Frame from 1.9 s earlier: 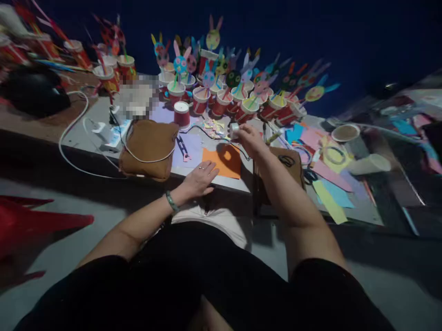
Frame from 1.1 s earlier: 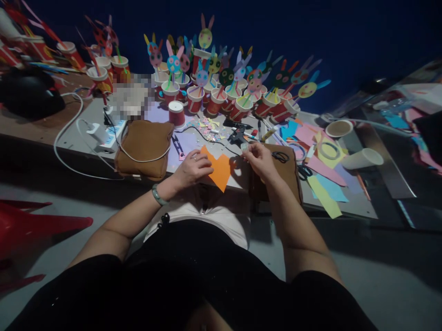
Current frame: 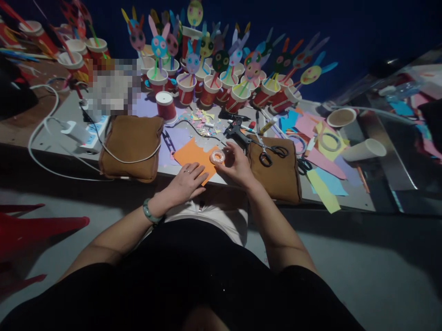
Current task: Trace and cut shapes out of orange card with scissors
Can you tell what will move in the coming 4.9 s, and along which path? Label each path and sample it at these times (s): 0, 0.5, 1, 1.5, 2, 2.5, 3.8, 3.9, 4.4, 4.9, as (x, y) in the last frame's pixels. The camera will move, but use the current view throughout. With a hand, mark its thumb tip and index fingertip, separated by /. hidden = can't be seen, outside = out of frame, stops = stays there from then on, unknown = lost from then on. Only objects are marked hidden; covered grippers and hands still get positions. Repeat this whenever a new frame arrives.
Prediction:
orange card: (195, 158) (195, 158) (195, 158) (195, 158) (195, 158) (195, 158) (195, 158) (195, 158) (196, 166) (197, 170)
small clear tape roll: (218, 157) (240, 144) (251, 141) (250, 142) (221, 160) stops
left hand: (205, 188)/(208, 175) (202, 187)/(207, 177) (203, 188)/(206, 179) (206, 189)/(205, 181) (241, 307)/(254, 261) (233, 244)/(249, 244) (208, 191)/(212, 176) stops
right hand: (215, 165)/(223, 142) (235, 147)/(250, 133) (251, 144)/(263, 132) (250, 145)/(260, 132) (220, 165)/(225, 144) (219, 171)/(224, 141) (219, 166)/(224, 140) stops

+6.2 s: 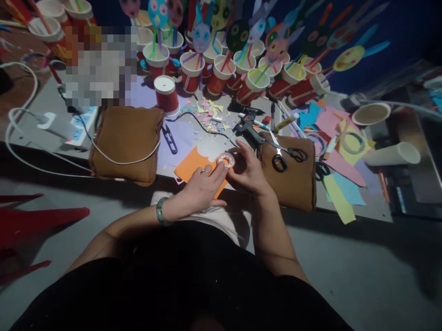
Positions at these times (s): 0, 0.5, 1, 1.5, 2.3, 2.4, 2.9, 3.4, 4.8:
left hand: (224, 202)/(226, 166) (223, 202)/(225, 166) (221, 202)/(225, 166) (224, 175)/(225, 150) (224, 169)/(224, 153) (225, 168)/(223, 153) (226, 173)/(226, 161) (220, 176)/(226, 164) (222, 186)/(226, 165)

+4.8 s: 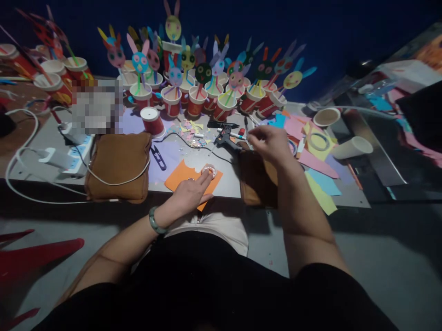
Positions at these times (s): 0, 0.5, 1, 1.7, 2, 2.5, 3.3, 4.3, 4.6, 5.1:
black and clear pen: (246, 124) (250, 114) (255, 100) (215, 139) (210, 145) (209, 147) (216, 145) (231, 163) (236, 174) (226, 193)
left hand: (210, 194)/(212, 175) (212, 194)/(211, 175) (211, 193)/(211, 175) (211, 195)/(213, 174) (212, 196)/(213, 175) (212, 196)/(214, 174) (211, 195)/(212, 174) (211, 194)/(213, 174) (211, 193)/(210, 167) (207, 193)/(208, 165)

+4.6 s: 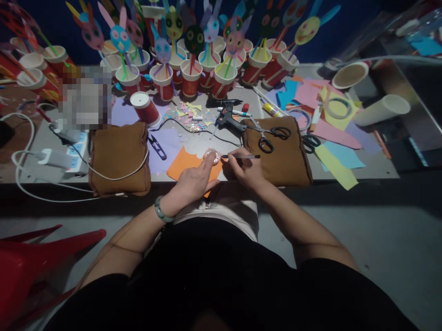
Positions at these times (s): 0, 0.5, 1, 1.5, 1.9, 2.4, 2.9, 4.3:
black and clear pen: (241, 156) (231, 177) (220, 180) (240, 166) (246, 136) (189, 146) (188, 152) (207, 130)
left hand: (216, 179)/(212, 152) (211, 179)/(210, 150) (207, 177)/(212, 151) (205, 178)/(213, 156) (221, 185)/(217, 159) (225, 186)/(216, 170) (225, 187)/(217, 170) (224, 186)/(218, 159)
right hand: (229, 156)/(227, 158) (221, 172)/(216, 172) (210, 175)/(206, 172) (228, 165)/(226, 165) (229, 138)/(229, 142) (192, 157)/(196, 157) (195, 160)/(198, 161) (202, 140)/(208, 138)

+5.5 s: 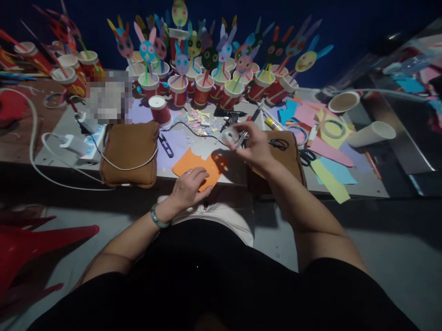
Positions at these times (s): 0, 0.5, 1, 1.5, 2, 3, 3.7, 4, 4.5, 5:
orange card: (198, 169) (198, 169) (200, 163) (201, 160) (201, 158) (198, 158) (200, 175) stops
small clear tape roll: (230, 137) (198, 124) (194, 125) stops
black and clear pen: (249, 127) (218, 115) (252, 110) (244, 135) (234, 166) (238, 167) (236, 166) (235, 165) stops
small red cap: (249, 119) (249, 119) (249, 119) (236, 139) (221, 166) (222, 167) (222, 165) stops
left hand: (211, 185)/(208, 177) (210, 195)/(213, 181) (204, 188)/(211, 180) (198, 181)/(204, 177) (192, 177)/(197, 179) (212, 180)/(211, 176) (226, 197)/(222, 176) (225, 198)/(221, 178) stops
right hand: (228, 143)/(229, 129) (196, 131)/(195, 117) (246, 106)/(249, 105) unknown

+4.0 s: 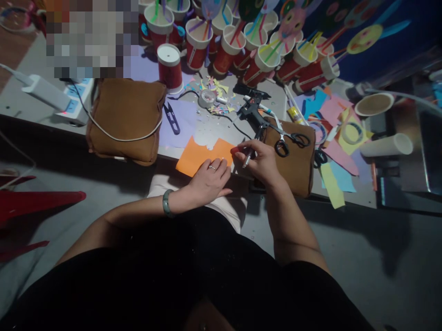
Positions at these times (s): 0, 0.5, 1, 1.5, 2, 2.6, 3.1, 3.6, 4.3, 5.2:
black and clear pen: (249, 154) (246, 154) (245, 154) (245, 154) (261, 154) (257, 154) (259, 151) (257, 154) (256, 154) (276, 140)
left hand: (230, 188)/(229, 166) (230, 189)/(230, 166) (231, 186)/(226, 167) (230, 163)/(233, 148) (231, 165)/(235, 148) (231, 169)/(236, 148) (225, 163)/(237, 150) (229, 164)/(237, 150) stops
right hand: (236, 153)/(236, 149) (233, 151)/(234, 149) (233, 151)/(234, 149) (235, 151)/(235, 148) (251, 155)/(254, 149) (242, 155)/(251, 149) (238, 155)/(249, 148) (238, 154)/(249, 148) (238, 153)/(246, 150) (264, 134)/(256, 125)

